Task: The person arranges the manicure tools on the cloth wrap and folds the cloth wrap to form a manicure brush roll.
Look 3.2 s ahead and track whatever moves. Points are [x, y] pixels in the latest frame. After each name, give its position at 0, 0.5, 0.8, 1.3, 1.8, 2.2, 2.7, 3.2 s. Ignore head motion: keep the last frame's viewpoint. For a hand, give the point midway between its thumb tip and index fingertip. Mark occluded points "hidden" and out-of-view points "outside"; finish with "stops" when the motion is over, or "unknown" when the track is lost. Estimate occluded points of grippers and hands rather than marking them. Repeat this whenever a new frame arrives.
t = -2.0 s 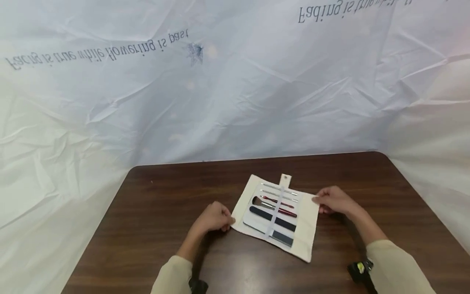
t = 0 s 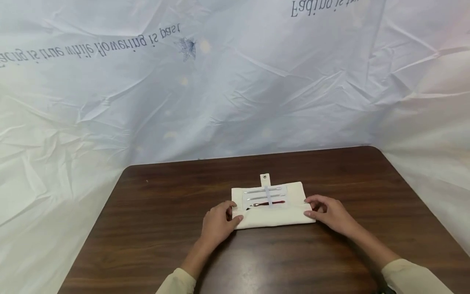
left hand: [241, 217] [243, 226] [240, 219] [237, 211] [261, 203] [265, 203] stops
right hand: [308, 210] [308, 219] [308, 214] [305, 197] [302, 198] [280, 181] [267, 191] [269, 198]

